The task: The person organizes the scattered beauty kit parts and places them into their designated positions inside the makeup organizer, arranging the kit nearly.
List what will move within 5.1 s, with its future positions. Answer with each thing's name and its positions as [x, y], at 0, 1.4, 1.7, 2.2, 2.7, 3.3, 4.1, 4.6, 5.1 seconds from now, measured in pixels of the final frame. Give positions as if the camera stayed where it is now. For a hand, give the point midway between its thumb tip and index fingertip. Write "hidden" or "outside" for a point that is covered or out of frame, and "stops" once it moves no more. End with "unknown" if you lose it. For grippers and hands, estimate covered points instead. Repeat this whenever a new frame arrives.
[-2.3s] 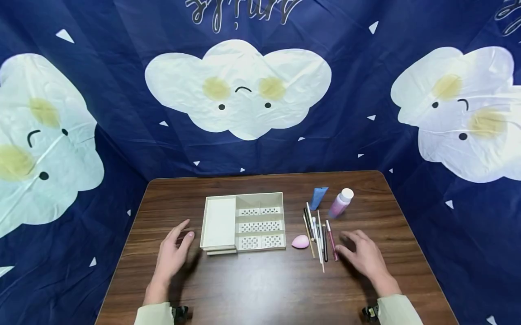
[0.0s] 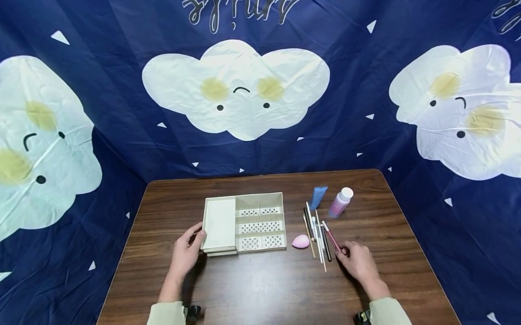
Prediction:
pink-handled makeup brush: [332, 238] [325, 228] [317, 227] [304, 227] [279, 225] [266, 224] [259, 226] [262, 224] [263, 224]
right hand: [332, 251] [334, 235] [328, 234] [313, 229] [290, 229] [275, 226] [265, 224] [264, 223] [268, 221]

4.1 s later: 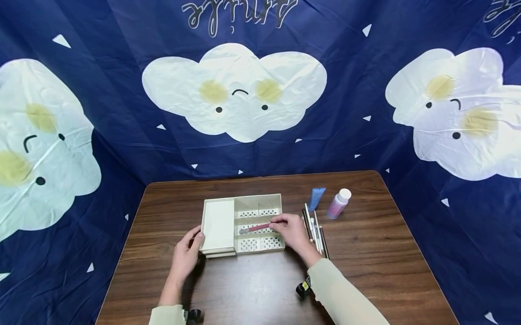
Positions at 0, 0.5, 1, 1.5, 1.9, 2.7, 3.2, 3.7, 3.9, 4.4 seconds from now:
right hand: [263, 225] [263, 225] [266, 222] [268, 224] [275, 224] [311, 230] [322, 239] [322, 245] [321, 247] [319, 252]

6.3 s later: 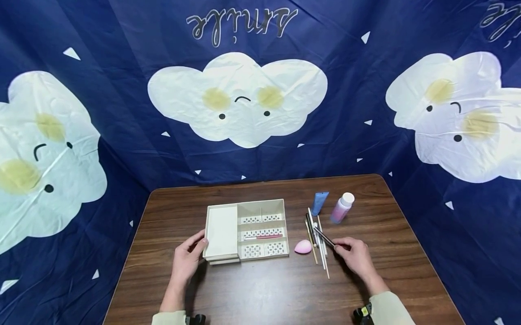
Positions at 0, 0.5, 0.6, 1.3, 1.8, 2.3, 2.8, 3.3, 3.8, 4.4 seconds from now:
black makeup pencil: [325, 237] [319, 231] [317, 229] [298, 219] [275, 213] [259, 212] [250, 216] [239, 220] [233, 224] [230, 225]
right hand: [329, 245] [323, 238] [321, 236] [302, 226] [280, 219] [263, 217] [251, 222] [238, 225] [230, 231] [221, 234]

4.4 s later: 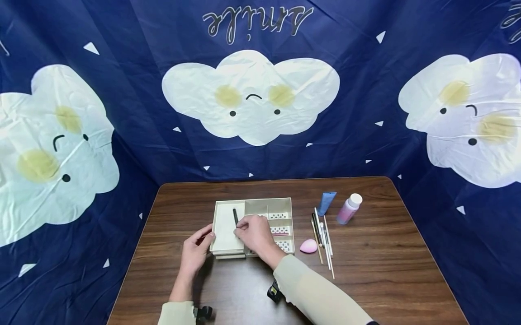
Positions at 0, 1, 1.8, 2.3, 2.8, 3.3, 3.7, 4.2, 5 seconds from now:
black makeup pencil: [237, 221] [221, 231] stops
right hand: [229, 230] [237, 227] [288, 221] [305, 226] [319, 235] [325, 243] [325, 245] [325, 247] [327, 249]

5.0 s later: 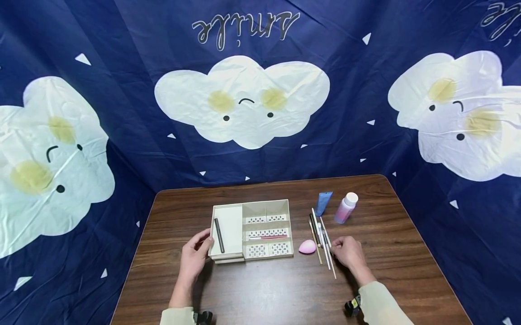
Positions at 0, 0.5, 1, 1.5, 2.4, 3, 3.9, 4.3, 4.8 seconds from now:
thin white makeup pencil: [326, 235] [327, 235] [326, 232] [320, 230] [307, 227] [310, 218] [279, 217] [263, 218] [244, 223]
right hand: [326, 249] [326, 250] [326, 247] [319, 241] [310, 234] [306, 235] [274, 233] [257, 233] [238, 237]

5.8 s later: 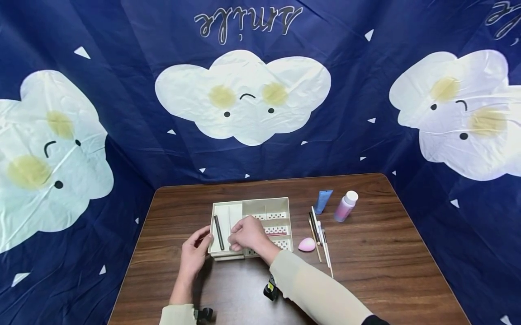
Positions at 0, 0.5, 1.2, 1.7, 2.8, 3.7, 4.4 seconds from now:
right hand: [222, 238] [221, 232] [250, 219] [281, 213] [311, 231] [319, 243] [321, 245]

